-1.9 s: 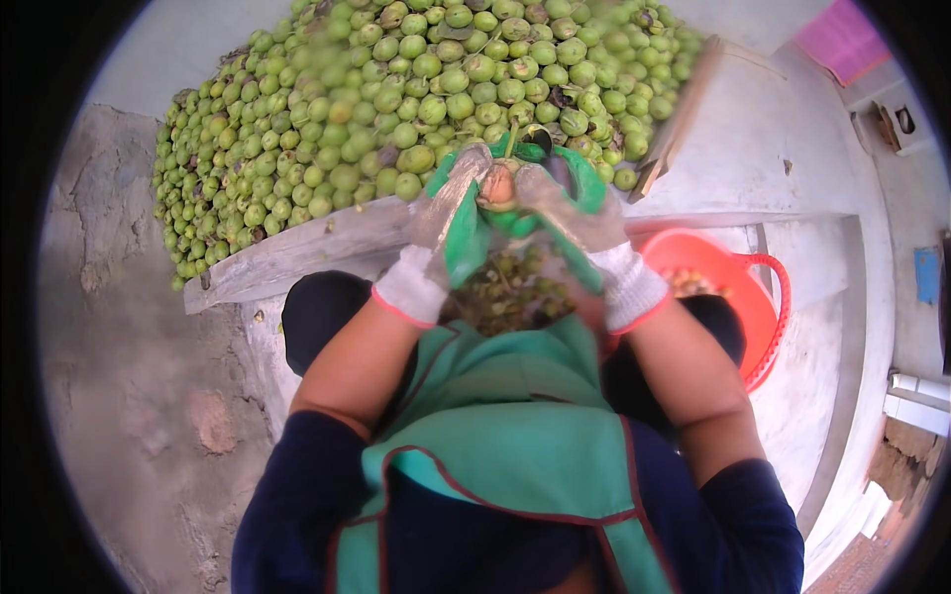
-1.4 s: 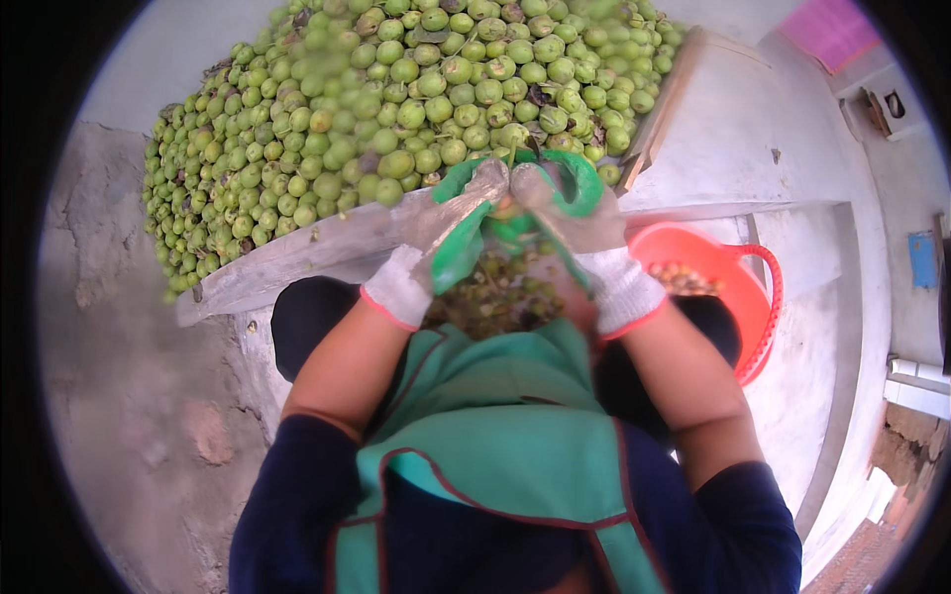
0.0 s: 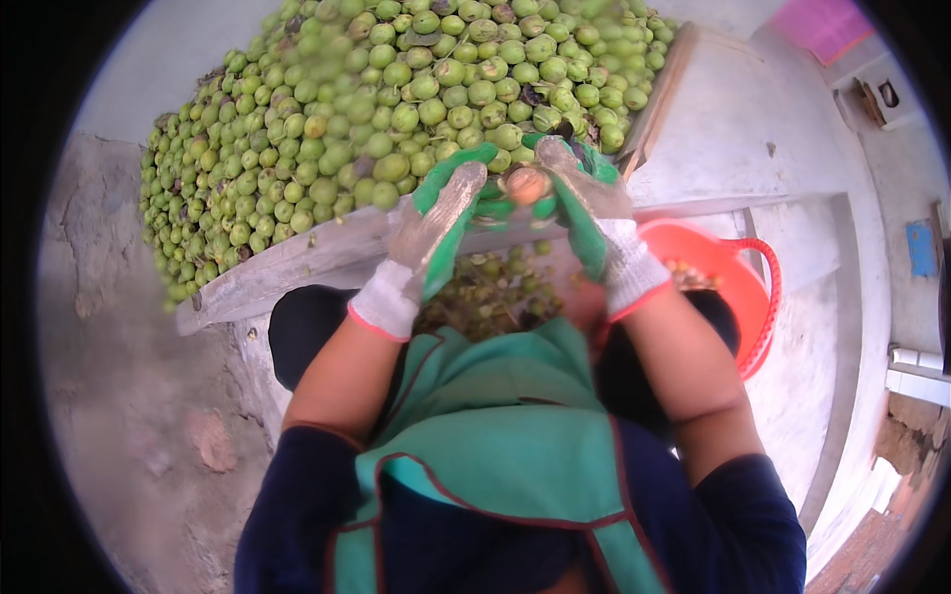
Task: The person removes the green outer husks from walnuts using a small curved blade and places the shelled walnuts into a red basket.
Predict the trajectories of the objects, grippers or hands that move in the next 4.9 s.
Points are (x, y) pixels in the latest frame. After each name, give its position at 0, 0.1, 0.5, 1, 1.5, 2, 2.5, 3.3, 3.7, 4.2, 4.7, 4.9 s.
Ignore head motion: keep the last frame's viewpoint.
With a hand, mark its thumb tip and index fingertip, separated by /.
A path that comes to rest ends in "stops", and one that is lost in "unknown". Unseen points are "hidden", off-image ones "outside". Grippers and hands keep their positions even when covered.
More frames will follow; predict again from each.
small curved knife with dark handle: (574, 151) (549, 157) (486, 202) (520, 193) (582, 167) (652, 193) (637, 177) (643, 198) (648, 190) (717, 121) (673, 123) (661, 102)
wooden slats: (658, 101) (658, 101) (658, 101) (658, 101) (658, 101) (658, 101) (658, 101) (658, 101) (658, 101) (658, 101) (672, 84) (662, 74)
walnut in split husk: (526, 186) (518, 204) (477, 203) (502, 196) (520, 200) hidden hidden hidden hidden hidden hidden hidden
left hand: (490, 192)/(496, 164) (494, 189)/(500, 173) (467, 176)/(493, 179) (490, 188)/(513, 192) (476, 196)/(499, 182) (536, 245)/(542, 215) (607, 123)/(599, 110) (605, 79)/(581, 63) (616, 59)/(588, 39) (654, 155)/(658, 135) (656, 155)/(663, 125) (649, 140)/(648, 107)
right hand: (540, 159)/(547, 161) (525, 176)/(528, 176) (481, 223)/(487, 158) (489, 231)/(506, 171) (550, 184)/(527, 170) (620, 209)/(623, 202) (628, 184)/(645, 181) (668, 219)/(677, 160) (670, 221)/(678, 158) (698, 109)/(703, 114) (660, 113)/(661, 120) (649, 95)/(650, 104)

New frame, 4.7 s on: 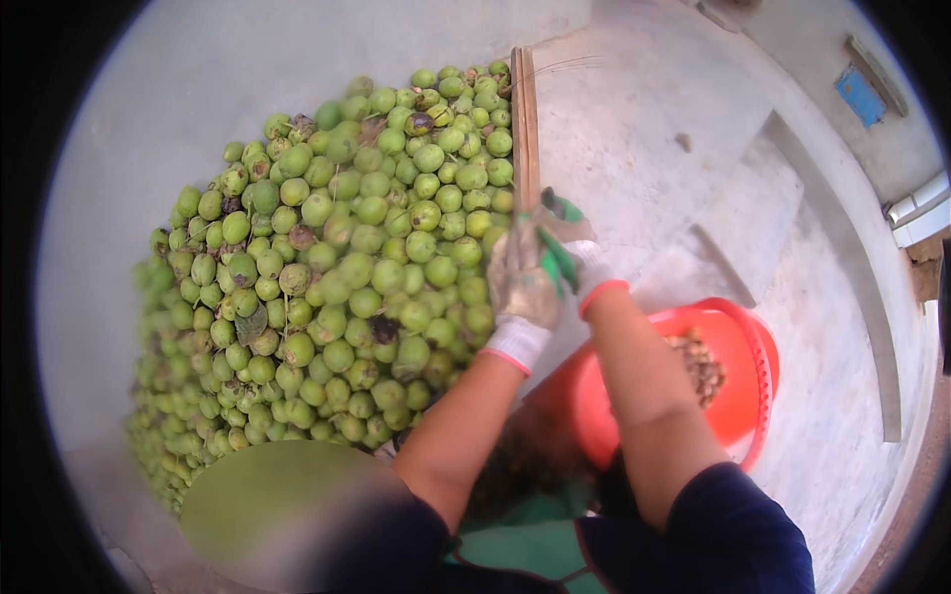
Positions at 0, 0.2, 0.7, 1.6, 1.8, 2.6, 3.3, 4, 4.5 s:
small curved knife with dark handle: (556, 206) (529, 191) (541, 202) (525, 224) (547, 223) (546, 227) (562, 257) stops
wooden slats: (526, 171) (508, 167) (520, 199) (513, 198) (528, 195) (526, 193) (524, 206) stops
walnut in darkened husk: (421, 123) (421, 123) (421, 123) (421, 123) (421, 123) (421, 123) (426, 131) (389, 327) (400, 573)
left hand: (554, 271)/(543, 229) (537, 258)/(516, 218) (544, 265)/(539, 232) (532, 330)/(522, 287) (543, 330)/(538, 290) (549, 329)/(541, 282) (402, 152)/(428, 106) (396, 324)/(383, 263) (428, 549)/(383, 521)
right hand: (534, 209)/(542, 207) (511, 196)/(520, 198) (514, 210)/(529, 203) (505, 228)/(524, 222) (523, 226)/(539, 224) (524, 231)/(539, 220) (552, 242)/(567, 221) (377, 329)/(407, 291) (451, 520)/(427, 486)

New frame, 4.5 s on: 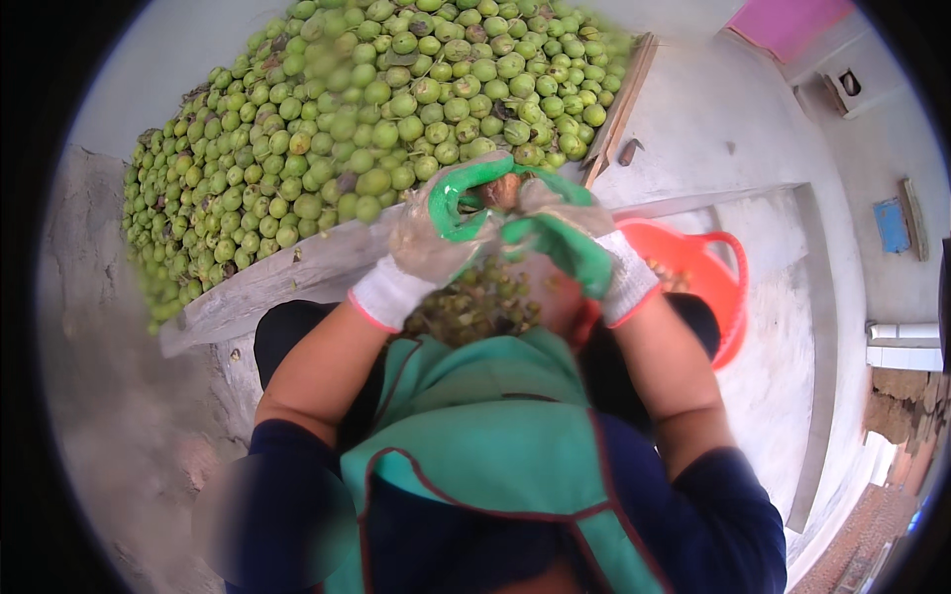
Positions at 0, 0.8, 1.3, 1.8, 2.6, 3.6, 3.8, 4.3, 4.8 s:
walnut in darkened husk: (502, 190) (527, 208) (529, 206) hidden hidden hidden hidden hidden hidden
walnut in green husk: hidden hidden hidden hidden hidden hidden (601, 42) (535, 59) (472, 215)
left hand: (499, 223)/(500, 161) (508, 226)/(510, 168) (478, 230)/(495, 191) (513, 229)/(508, 195) (516, 88)/(516, 56) (534, 63)/(533, 39) (543, 64)/(540, 41) (522, 45)/(536, 56) (456, 243)/(447, 196)
right hand: (534, 205)/(514, 189) (540, 207)/(532, 194) (543, 216)/(537, 182) (638, 180)/(641, 168) (574, 44)/(602, 53) (576, 38)/(601, 45) (592, 41)/(611, 43) (523, 74)/(532, 21) (479, 218)/(478, 199)

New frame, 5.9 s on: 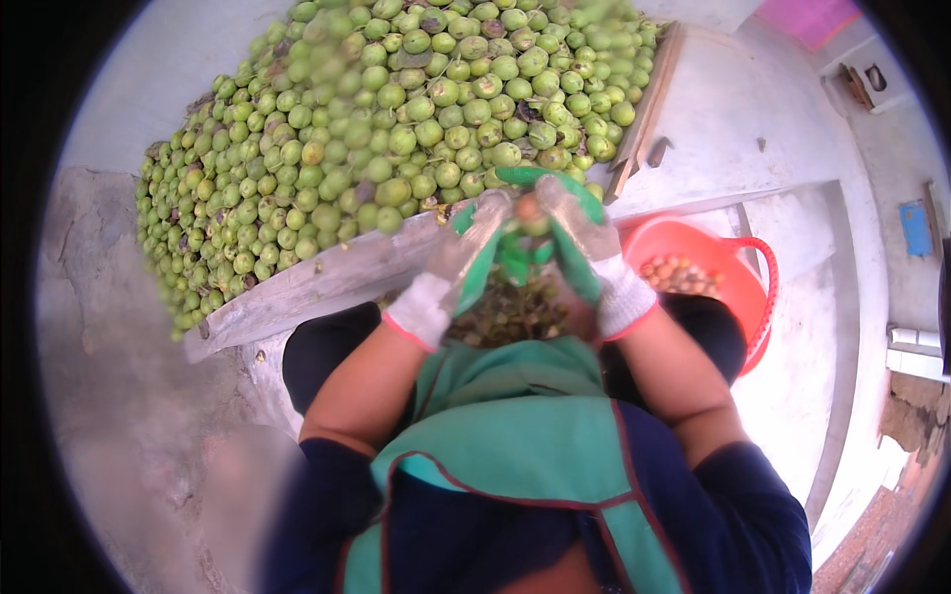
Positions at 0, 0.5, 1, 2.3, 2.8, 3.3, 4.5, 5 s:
small curved knife with dark handle: (658, 151) (658, 151) (658, 151) (658, 151) (658, 151) (658, 151) (664, 146) (534, 209)
walnut in green husk: (529, 211) (519, 233) (522, 231) hidden hidden hidden hidden hidden
walnut in green husk: hidden hidden hidden hidden hidden hidden (513, 108) (433, 181)
left hand: (489, 205)/(504, 209) (510, 220)/(526, 217) (494, 222)/(516, 227) (539, 258)/(520, 235) (549, 228)/(542, 208) (516, 197)/(514, 177) (526, 95)/(533, 84) (412, 146)/(443, 123)
right hand: (540, 189)/(522, 190) (524, 209)/(523, 195) (543, 186)/(542, 185) (644, 243)/(655, 227) (658, 144)/(666, 148) (631, 55)/(651, 56) (654, 158)/(666, 157) (532, 234)/(522, 165)

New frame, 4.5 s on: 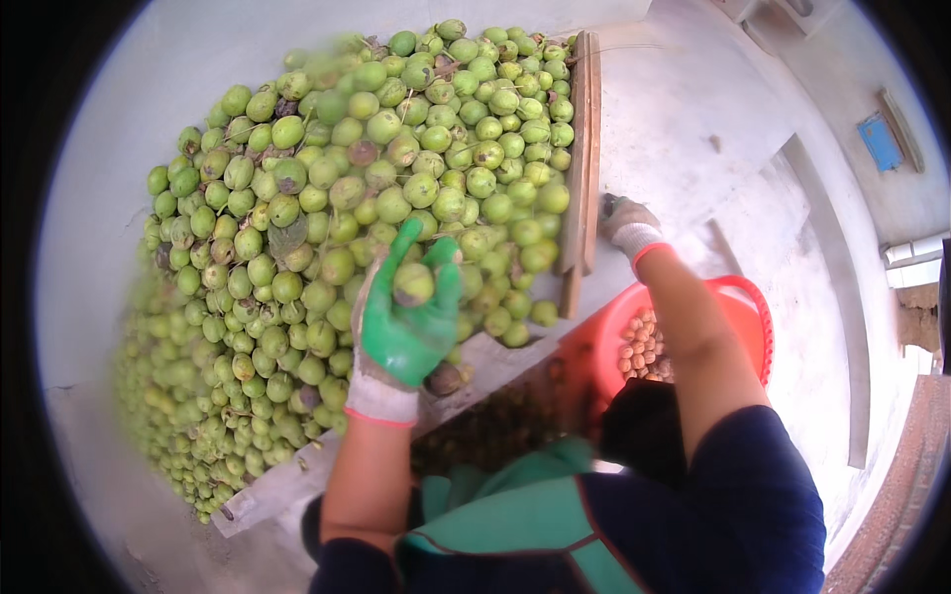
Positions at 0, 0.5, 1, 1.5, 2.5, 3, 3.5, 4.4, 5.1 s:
small curved knife with dark handle: (609, 206) (462, 561) (403, 530) (412, 508) (442, 470) (461, 445) (458, 426) (477, 513) (433, 487)
walnut in green husk: (413, 282) (360, 441) (361, 440) (384, 420) (400, 434) (409, 442) (419, 448) (440, 460) (431, 429)
left hand: (421, 262)/(426, 231) (319, 430)/(336, 378) (318, 430)/(352, 391) (344, 406)/(387, 383) (422, 465)/(400, 434) (375, 442)/(383, 399) (416, 426)/(392, 397) (432, 459)/(402, 436) (430, 442)/(433, 409)
right hand: (601, 219)/(614, 207) (476, 509)/(434, 481) (428, 502)/(384, 473) (427, 496)/(408, 452) (450, 443)/(431, 418) (438, 435)/(433, 408) (429, 437)/(430, 405) (463, 453)/(457, 457) (448, 480)/(456, 444)

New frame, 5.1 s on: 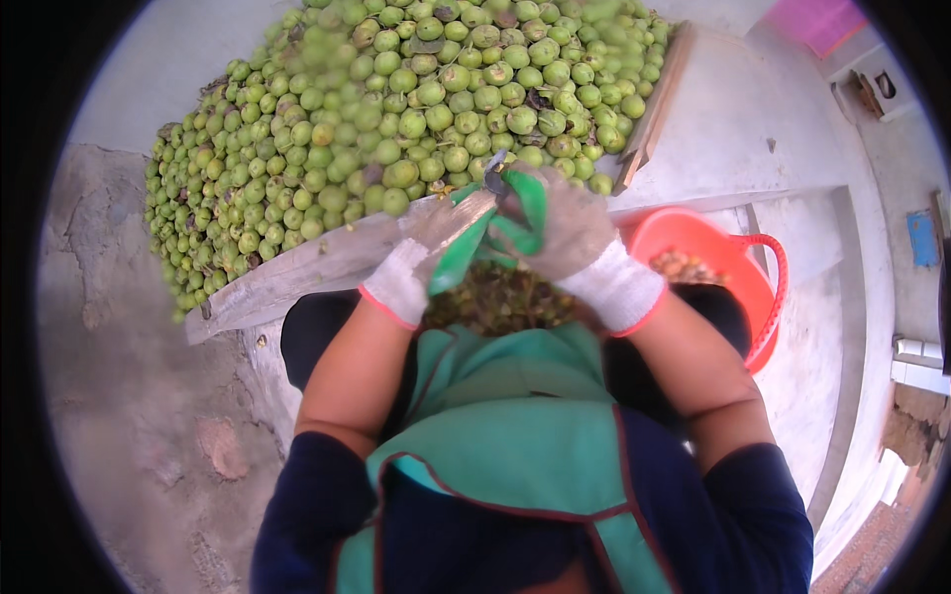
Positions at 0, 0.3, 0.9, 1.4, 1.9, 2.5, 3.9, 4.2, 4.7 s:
small curved knife with dark handle: (501, 187) (522, 197) (552, 193) (559, 144) (547, 159) (573, 167) (687, 222) (703, 224) (581, 174)
walnut in green husk: (489, 205) (503, 215) (518, 207) (519, 175) (526, 182) (535, 192) hidden hidden hidden
left hand: (486, 210)/(496, 194) (503, 201)/(512, 205) (504, 191)/(510, 210) (492, 161)/(512, 170) (500, 212)/(504, 184) (453, 170)/(442, 154) (556, 269)/(529, 251) (561, 267)/(542, 253) (522, 223)/(508, 201)
right hand: (499, 223)/(523, 190) (504, 234)/(517, 204) (519, 230)/(522, 179) (532, 181)/(540, 168) (511, 213)/(516, 193) (541, 205)/(525, 169) (674, 239)/(685, 216) (686, 233)/(698, 208) (569, 187)/(579, 167)

